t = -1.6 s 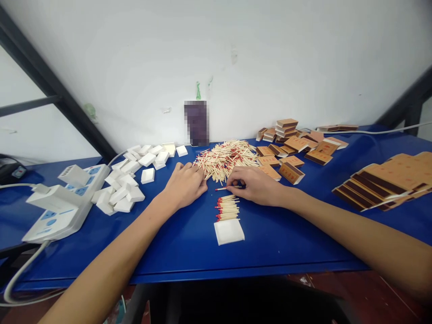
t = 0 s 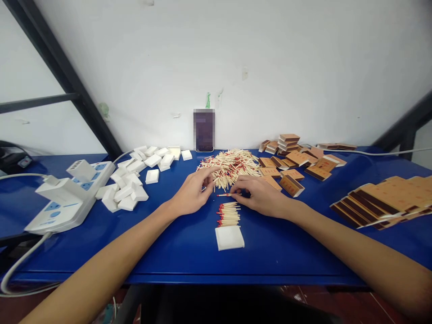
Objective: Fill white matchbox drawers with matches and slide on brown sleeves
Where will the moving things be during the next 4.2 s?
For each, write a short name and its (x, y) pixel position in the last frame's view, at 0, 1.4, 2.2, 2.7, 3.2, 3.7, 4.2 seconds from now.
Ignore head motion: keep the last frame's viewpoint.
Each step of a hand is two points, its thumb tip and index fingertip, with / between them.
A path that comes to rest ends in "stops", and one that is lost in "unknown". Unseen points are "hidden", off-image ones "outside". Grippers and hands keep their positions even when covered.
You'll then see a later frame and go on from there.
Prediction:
left hand: (214, 182)/(222, 172) (224, 199)/(221, 201) (213, 189)/(219, 184) (212, 189)/(217, 187) (218, 194)/(231, 191) (226, 199)/(231, 192) (223, 194)/(228, 186)
right hand: (232, 194)/(231, 197) (231, 195)/(231, 199) (241, 186)/(233, 178) (237, 184)/(230, 186) (241, 187)/(237, 190) (245, 193)/(243, 197) (244, 196)/(237, 197)

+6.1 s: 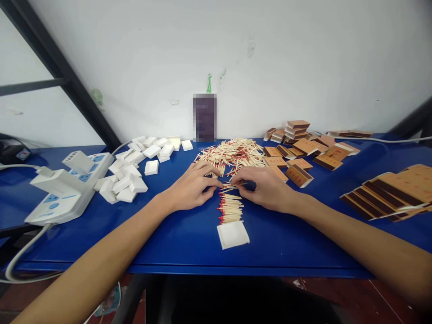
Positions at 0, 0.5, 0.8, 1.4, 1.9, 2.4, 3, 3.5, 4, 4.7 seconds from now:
right hand: (240, 185)/(233, 188) (236, 188)/(230, 192) (236, 186)/(231, 190) (235, 188)/(230, 191) (239, 181)/(234, 183) (236, 183)/(238, 188) (239, 179)/(240, 182) (237, 180)/(238, 184) (235, 183)/(236, 187) (241, 180)/(238, 181)

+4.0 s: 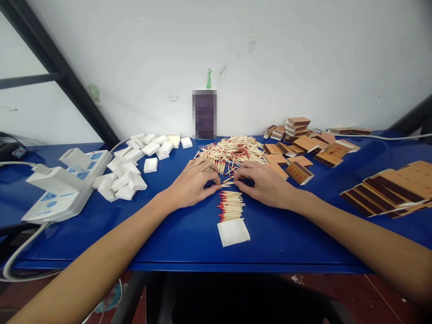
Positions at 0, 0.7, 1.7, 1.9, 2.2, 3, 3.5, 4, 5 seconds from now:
left hand: (221, 187)/(219, 187) (219, 186)/(217, 187) (217, 187)/(216, 189) (217, 185)/(215, 187) (219, 186)/(217, 186) (220, 188)/(219, 189) (214, 187)/(215, 189) (221, 186)/(221, 186) (227, 250)/(215, 230)
right hand: (235, 181)/(236, 184) (241, 177)/(238, 179) (237, 180)/(239, 184) (238, 181)/(240, 184) (237, 181)/(238, 185) (234, 183)/(235, 187) (239, 182)/(234, 185) (232, 185)/(229, 186) (234, 223)/(221, 191)

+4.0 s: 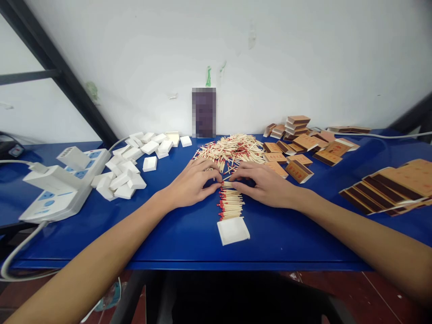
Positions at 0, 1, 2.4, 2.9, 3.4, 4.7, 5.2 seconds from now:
white matchbox drawer: (233, 230) (233, 230) (227, 212) (227, 212) (226, 211) (230, 214) (229, 213)
bunch of red-tipped matches: (231, 203) (233, 201) (232, 188) (229, 204) (230, 207) (230, 213) (230, 212)
left hand: (220, 185)/(220, 185) (227, 248)/(215, 229) (223, 225)/(213, 208) (224, 223)/(214, 206) (223, 222)/(213, 207) (231, 221)/(223, 210) (232, 221)/(225, 210)
right hand: (232, 184)/(229, 184) (233, 221)/(220, 190) (231, 191)/(228, 189) (231, 207)/(227, 207) (230, 213)/(223, 210) (241, 214)/(238, 214) (239, 210)/(239, 212)

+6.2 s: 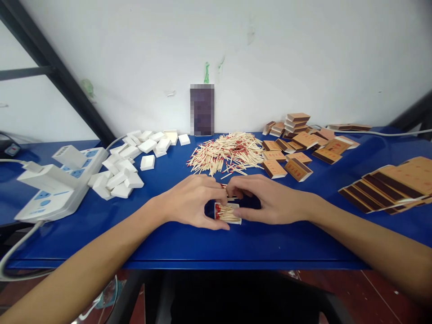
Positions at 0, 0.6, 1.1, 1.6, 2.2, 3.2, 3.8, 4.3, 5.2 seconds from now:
small bunch of red-tipped matches: (225, 190) (225, 190) (225, 190) (225, 190) (226, 191) (226, 188) (226, 206) (229, 206) (230, 206)
left hand: (230, 230)/(222, 210) (233, 230)/(226, 213) (232, 223)/(237, 212) (232, 235)/(227, 209) (216, 185)/(217, 185) (221, 192)/(225, 189) (221, 210)/(223, 207) (213, 207)/(208, 205) (220, 214)/(212, 214)
right hand: (231, 212)/(237, 203) (233, 204)/(225, 189) (239, 207)/(223, 188) (237, 194)/(224, 184) (231, 190)/(227, 191) (229, 189)/(231, 193) (230, 211)/(233, 213) (246, 208)/(246, 205) (240, 203)/(240, 203)

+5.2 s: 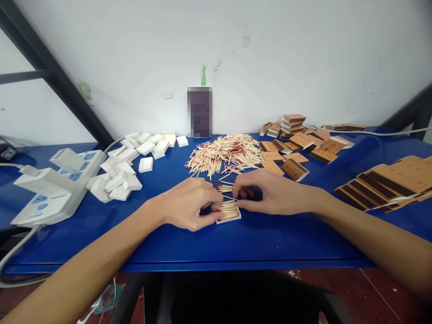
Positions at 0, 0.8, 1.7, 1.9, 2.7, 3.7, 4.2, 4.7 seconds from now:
few red-tipped matches: (225, 189) hidden (226, 187) (226, 189) (223, 187) (229, 212) hidden hidden
left hand: (219, 215)/(211, 215) (226, 225)/(216, 210) (212, 185)/(215, 184) (216, 186)/(218, 183) (223, 189)/(218, 187) (221, 190)/(215, 191) stops
right hand: (238, 203)/(238, 204) (236, 202)/(235, 204) (228, 187)/(227, 187) (229, 189)/(228, 189) (229, 188)/(224, 192) (233, 219)/(233, 225) (244, 220)/(236, 219) (234, 212)/(229, 215)

